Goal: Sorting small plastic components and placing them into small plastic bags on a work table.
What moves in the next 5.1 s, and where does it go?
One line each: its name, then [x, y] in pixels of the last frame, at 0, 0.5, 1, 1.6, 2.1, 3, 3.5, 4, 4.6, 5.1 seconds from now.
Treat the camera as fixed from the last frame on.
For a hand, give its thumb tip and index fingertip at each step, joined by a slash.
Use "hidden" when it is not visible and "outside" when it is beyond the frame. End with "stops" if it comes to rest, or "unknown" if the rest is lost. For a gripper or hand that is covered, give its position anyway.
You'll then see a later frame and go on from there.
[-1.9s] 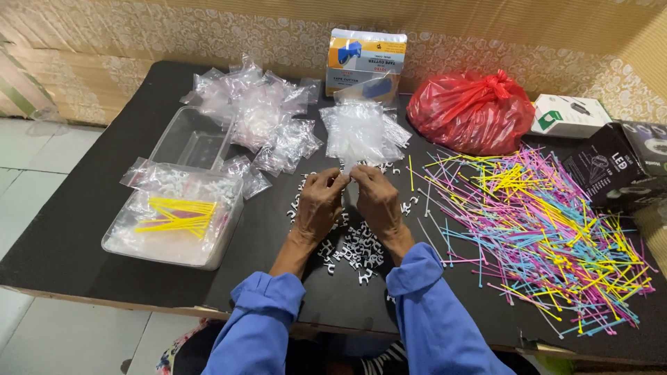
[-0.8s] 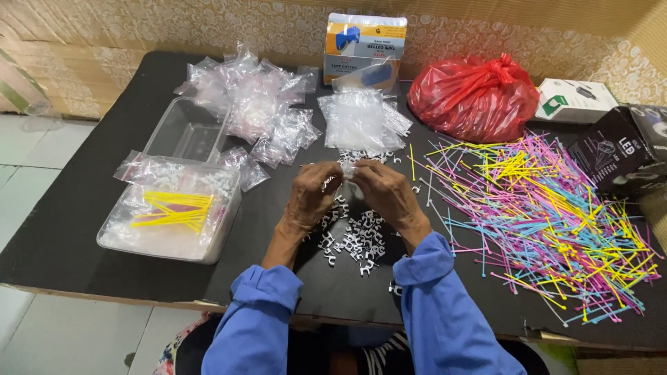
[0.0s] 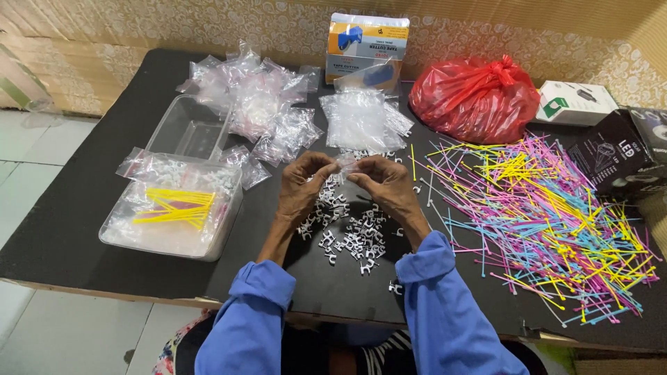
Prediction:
small clear plastic zip bag: [344, 170] [336, 168] [301, 153] [307, 158] [322, 159] [350, 182] [353, 187] [341, 189] [339, 194] [346, 195]
small white plastic clips: hidden hidden hidden hidden [357, 191] [351, 162] hidden hidden hidden hidden
left hand: [339, 165]/[337, 164] [320, 153]/[316, 152] [300, 149]/[299, 150] [310, 156]/[304, 156] [323, 165]/[317, 165] [352, 184]/[346, 180] [353, 184]/[350, 181] [340, 181]/[336, 176] [338, 193]/[336, 188] [344, 196]/[342, 190]
right hand: [349, 177]/[353, 166] [354, 168]/[351, 162] [352, 181]/[352, 170] [341, 190]/[337, 179] [366, 198]/[353, 187] [348, 167]/[348, 153] [358, 172]/[349, 158] [370, 243]/[372, 201] [373, 223]/[365, 219] [364, 193]/[361, 175]

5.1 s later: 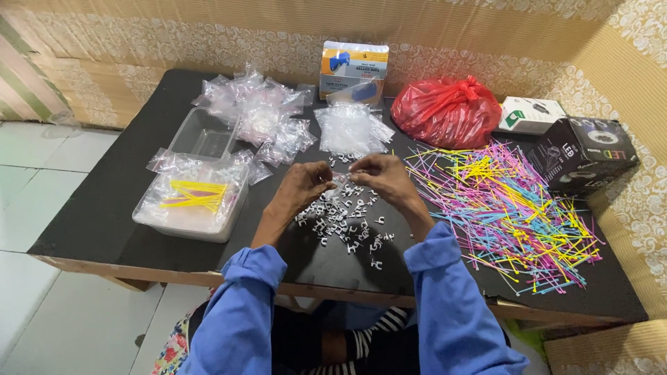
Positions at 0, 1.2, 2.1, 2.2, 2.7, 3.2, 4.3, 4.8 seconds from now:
small clear plastic zip bag: [338, 185] [323, 182] [324, 185] [323, 185] [329, 184] [332, 184] [333, 176] [329, 170]
small white plastic clip: hidden hidden hidden [347, 191] [353, 174] [333, 169] hidden hidden
left hand: [337, 188]/[334, 183] [319, 179]/[320, 174] [321, 184]/[321, 180] [321, 183]/[320, 181] [267, 263]/[261, 262] [331, 183]/[331, 179] [332, 190]/[329, 176] [336, 184]/[328, 173]
right hand: [352, 182]/[350, 168] [340, 206]/[336, 196] [353, 205]/[349, 200] [354, 205]/[350, 201] [353, 176]/[353, 165] [336, 173]/[332, 163] [339, 174]/[334, 168] [337, 182]/[336, 174]

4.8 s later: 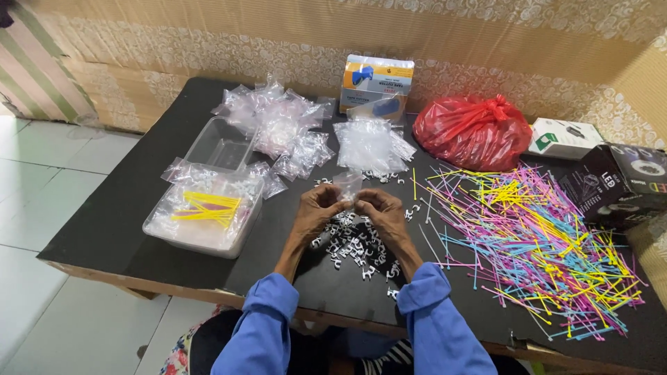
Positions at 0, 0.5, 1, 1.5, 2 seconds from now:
small clear plastic zip bag: [348, 189] [339, 188] [342, 189] [335, 193] [333, 193]
left hand: [355, 205]/[346, 193] [343, 201]/[339, 194] [348, 205]/[341, 193] [336, 195]/[332, 191] [330, 196]/[325, 189]

